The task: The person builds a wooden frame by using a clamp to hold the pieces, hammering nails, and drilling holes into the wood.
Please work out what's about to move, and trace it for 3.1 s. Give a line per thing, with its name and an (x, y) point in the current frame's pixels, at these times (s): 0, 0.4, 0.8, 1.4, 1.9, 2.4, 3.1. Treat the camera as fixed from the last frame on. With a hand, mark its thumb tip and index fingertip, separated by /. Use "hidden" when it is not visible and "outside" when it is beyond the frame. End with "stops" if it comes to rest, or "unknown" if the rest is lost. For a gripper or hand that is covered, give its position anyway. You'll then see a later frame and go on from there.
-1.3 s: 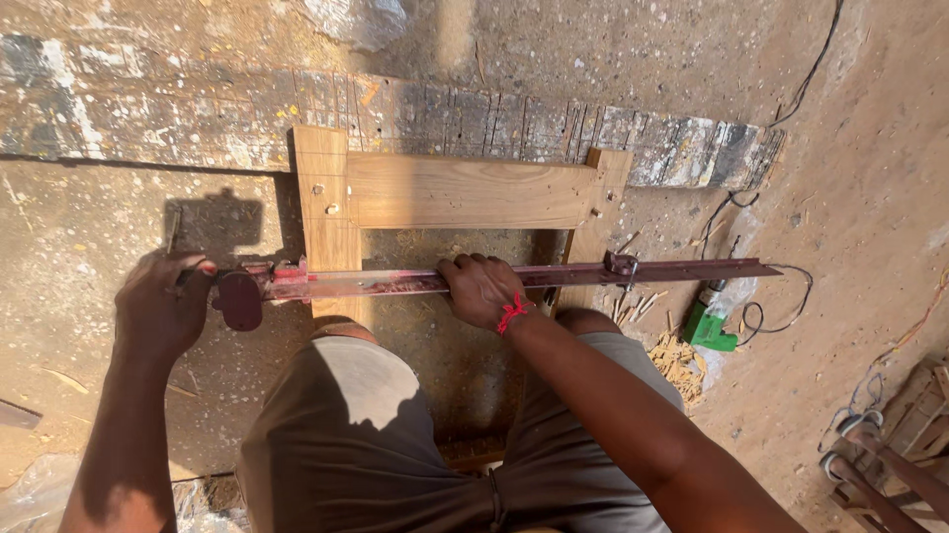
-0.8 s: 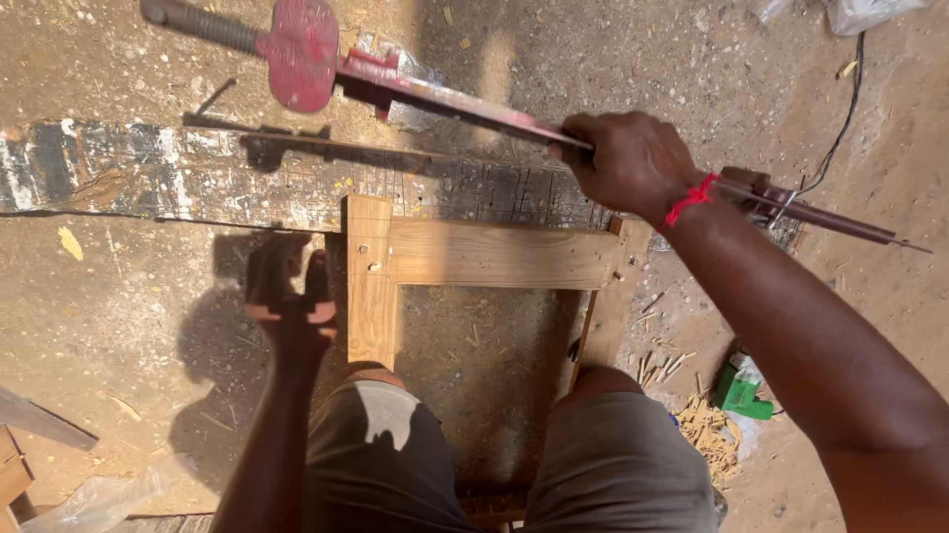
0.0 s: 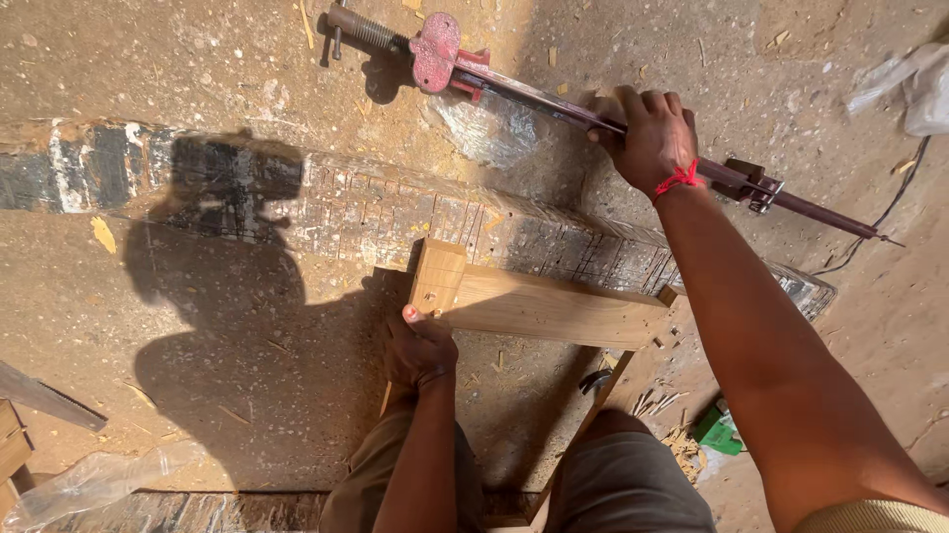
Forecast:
rectangular wooden frame: (546, 309) (520, 285) (542, 288) (577, 269) (560, 264) (557, 291) (556, 340)
left hand: (410, 307)/(411, 317) (403, 290)/(385, 295) (400, 291)/(395, 299) (415, 270)/(404, 270) (456, 335)/(457, 305) (315, 386)/(298, 364) outside
right hand: (597, 128)/(614, 95) (527, 322)/(542, 295) (535, 316)/(544, 298) (561, 317)/(571, 287) (571, 317)/(599, 276) (574, 338)/(571, 339) (602, 350)/(576, 332)

